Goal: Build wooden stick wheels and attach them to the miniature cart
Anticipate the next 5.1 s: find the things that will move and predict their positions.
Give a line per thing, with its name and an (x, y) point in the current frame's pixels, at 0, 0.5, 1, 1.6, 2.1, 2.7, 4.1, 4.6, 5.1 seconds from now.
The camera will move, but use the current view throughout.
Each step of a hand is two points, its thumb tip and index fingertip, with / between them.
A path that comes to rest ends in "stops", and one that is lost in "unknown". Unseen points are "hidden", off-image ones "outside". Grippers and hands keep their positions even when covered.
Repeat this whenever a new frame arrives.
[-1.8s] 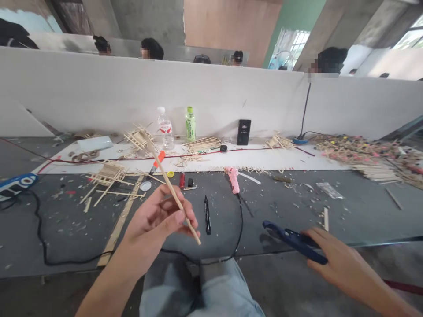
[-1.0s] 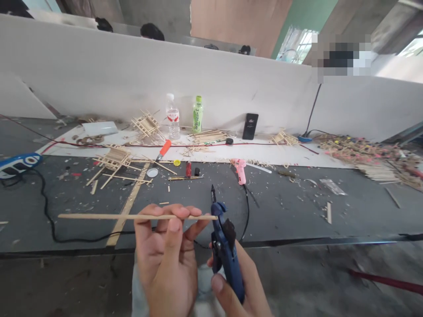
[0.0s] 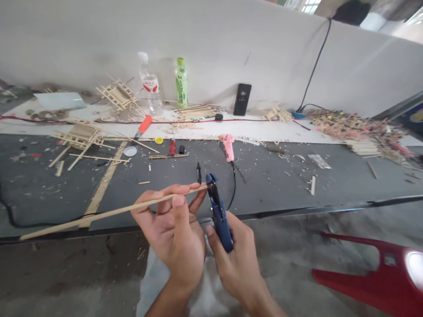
blue cutting pliers: (219, 211) (231, 208) (272, 197) (270, 167) (215, 125) (202, 154) (195, 158) (193, 158) (195, 146)
thin wooden stick: (116, 211) (147, 213) (161, 218) (189, 185) (192, 109) (194, 133) (184, 133) (183, 131) (158, 138)
left hand: (180, 193)/(161, 198) (195, 199)/(176, 203) (203, 212)/(187, 212) (183, 197)/(169, 176) (185, 117)/(194, 129) (186, 137)/(182, 153) (187, 134)/(185, 142) (185, 133)/(186, 142) (147, 109)/(152, 116)
right hand: (208, 227)/(216, 240) (215, 225)/(230, 248) (233, 209)/(230, 209) (236, 178)/(235, 182) (204, 138)/(202, 140) (203, 162)/(202, 156) (204, 165)/(197, 159) (199, 165)/(203, 164) (193, 159)/(197, 163)

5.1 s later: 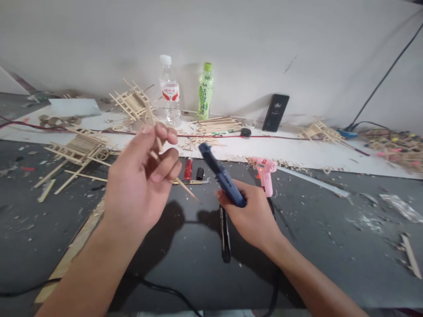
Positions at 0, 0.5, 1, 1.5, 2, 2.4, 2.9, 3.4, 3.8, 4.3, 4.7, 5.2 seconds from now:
blue cutting pliers: (223, 176) (226, 184) (245, 173) (291, 170) (271, 178) (274, 176) (275, 167) (268, 159) (337, 138) (314, 222) (334, 231) (334, 231)
thin wooden stick: (173, 174) (186, 172) (208, 168) (234, 195) (258, 212) (264, 213) (269, 194) (264, 172) (239, 166) (191, 139) (205, 147) (170, 144)
black marker pen: (225, 233) (225, 233) (225, 233) (225, 233) (225, 233) (225, 233) (225, 233) (225, 233) (225, 233) (225, 233) (225, 233) (228, 185)
black marker cap: (200, 173) (200, 173) (200, 173) (200, 173) (200, 173) (200, 173) (200, 173) (200, 173) (200, 173) (200, 173) (199, 163) (199, 149)
left hand: (160, 124)/(167, 138) (159, 124)/(164, 133) (201, 144)/(205, 147) (211, 162)/(219, 166) (228, 173)/(232, 178) (230, 172)/(238, 175) (233, 176)/(231, 167) (231, 194)/(244, 189) (215, 172)/(218, 173) (185, 156)/(182, 162) (206, 163)/(197, 159) (198, 142)/(199, 150)
right hand: (219, 196)/(225, 205) (208, 212)/(211, 214) (219, 196)/(221, 200) (236, 189)/(236, 175) (225, 190)/(226, 184) (229, 190)/(227, 181) (232, 183)/(232, 183) (234, 181)/(235, 188) (296, 168)/(269, 166) (311, 232)/(321, 210) (293, 237)/(290, 225) (228, 198)/(238, 212)

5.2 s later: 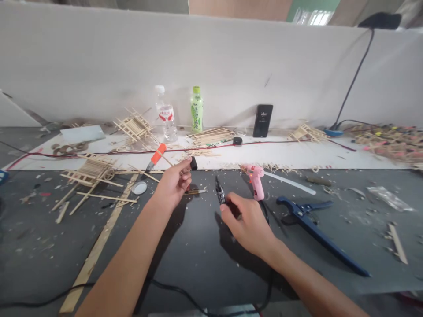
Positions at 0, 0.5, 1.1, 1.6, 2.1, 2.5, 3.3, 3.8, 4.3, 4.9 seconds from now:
thin wooden stick: (168, 161) (171, 158) (193, 156) (181, 150) (155, 151) (166, 147) (196, 167) (209, 172) (225, 174) (224, 176)
black marker pen: (220, 194) (223, 192) (235, 206) (238, 221) hidden hidden (212, 160) stops
black marker cap: (194, 163) (210, 171) (229, 183) (240, 207) hidden hidden (200, 153) stops
left hand: (192, 158)/(194, 163) (217, 167)/(193, 178) (234, 184)/(205, 188) (217, 167)/(201, 181) (172, 151)/(176, 152) (180, 149)/(183, 150) (201, 189)/(201, 188) (208, 195)/(206, 197) (215, 193)/(213, 194) (223, 191)/(217, 193)
right hand: (221, 205)/(231, 217) (223, 198)/(228, 206) (239, 178)/(232, 211) (236, 194)/(250, 226) (195, 147)/(200, 146) (190, 148)/(195, 143) (217, 220)/(227, 220) (207, 181)/(207, 176) (216, 183)/(214, 187) (221, 186)/(216, 188)

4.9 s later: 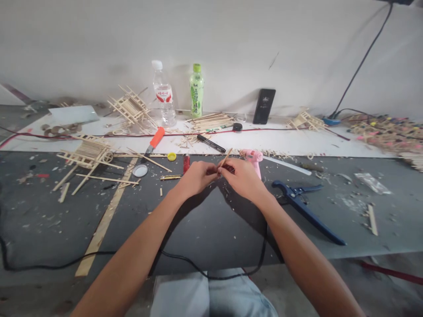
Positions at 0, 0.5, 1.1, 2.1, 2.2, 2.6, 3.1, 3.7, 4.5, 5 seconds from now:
thin wooden stick: (225, 159) (203, 137) (209, 134) (226, 141) (234, 147) (229, 161) (223, 160) (222, 159) (216, 160) (230, 188)
left hand: (223, 174)/(217, 176) (210, 161)/(208, 160) (208, 152)/(209, 156) (225, 159)/(227, 166) (228, 166)/(227, 175) (222, 174)/(224, 178) (219, 176)/(213, 183) (219, 177)/(216, 183) (218, 176)/(216, 181) (228, 203)/(230, 204)
right hand: (222, 169)/(217, 171) (211, 176)/(229, 192) (221, 158)/(220, 160) (216, 165)/(220, 151) (220, 160)/(221, 161) (222, 171)/(221, 175) (221, 172)/(217, 172) (221, 174)/(218, 173) (217, 173)/(213, 171) (317, 217)/(311, 187)

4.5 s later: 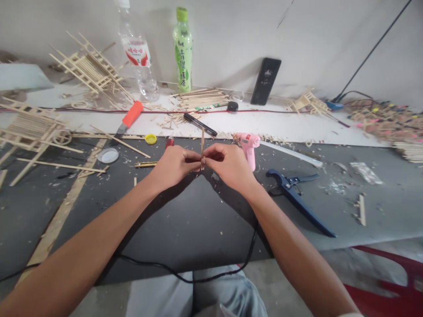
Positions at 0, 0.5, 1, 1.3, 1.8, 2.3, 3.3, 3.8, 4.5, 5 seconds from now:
blue cutting pliers: (294, 195) (294, 195) (314, 194) (266, 196) (244, 189) (243, 196) (240, 207) (237, 200) (218, 134) (240, 131)
thin wooden stick: (203, 145) (218, 178) (219, 179) (219, 183) (223, 186) (220, 197) (225, 202) (225, 196) (200, 150) (213, 159)
left hand: (205, 164)/(203, 170) (215, 197)/(218, 197) (217, 200)/(219, 198) (216, 202)/(219, 200) (217, 201)/(217, 205) (212, 211)/(214, 214) (208, 217)/(212, 222) (207, 217)/(209, 220) (196, 165)/(196, 176) (211, 178)/(207, 180)
right hand: (204, 161)/(199, 158) (310, 209)/(307, 177) (323, 204)/(316, 190) (278, 201)/(272, 185) (258, 195)/(249, 176) (259, 195)/(253, 181) (258, 201)/(254, 193) (256, 197)/(250, 188) (211, 157)/(213, 156) (214, 160)/(216, 156)

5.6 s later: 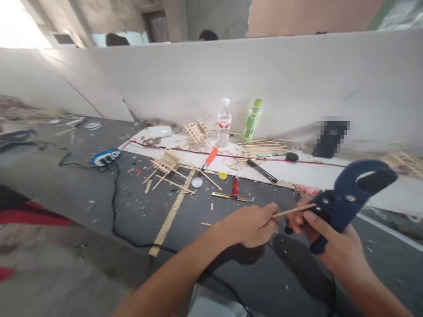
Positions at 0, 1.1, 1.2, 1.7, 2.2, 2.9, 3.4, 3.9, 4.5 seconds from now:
blue cutting pliers: (345, 201) (335, 209) (335, 210) (331, 215) (306, 219) (319, 225) (296, 213) (340, 209) (315, 187)
thin wooden stick: (294, 210) (288, 220) (289, 218) (289, 229) (279, 230) (284, 233) (273, 219) (272, 212) (272, 208)
left hand: (275, 226)/(275, 225) (276, 228)/(274, 232) (270, 220)/(272, 226) (278, 236)/(278, 240) (275, 231)/(274, 235) (274, 232)/(276, 236) (269, 226)/(273, 230) (265, 215)/(268, 218) (263, 216)/(264, 216)

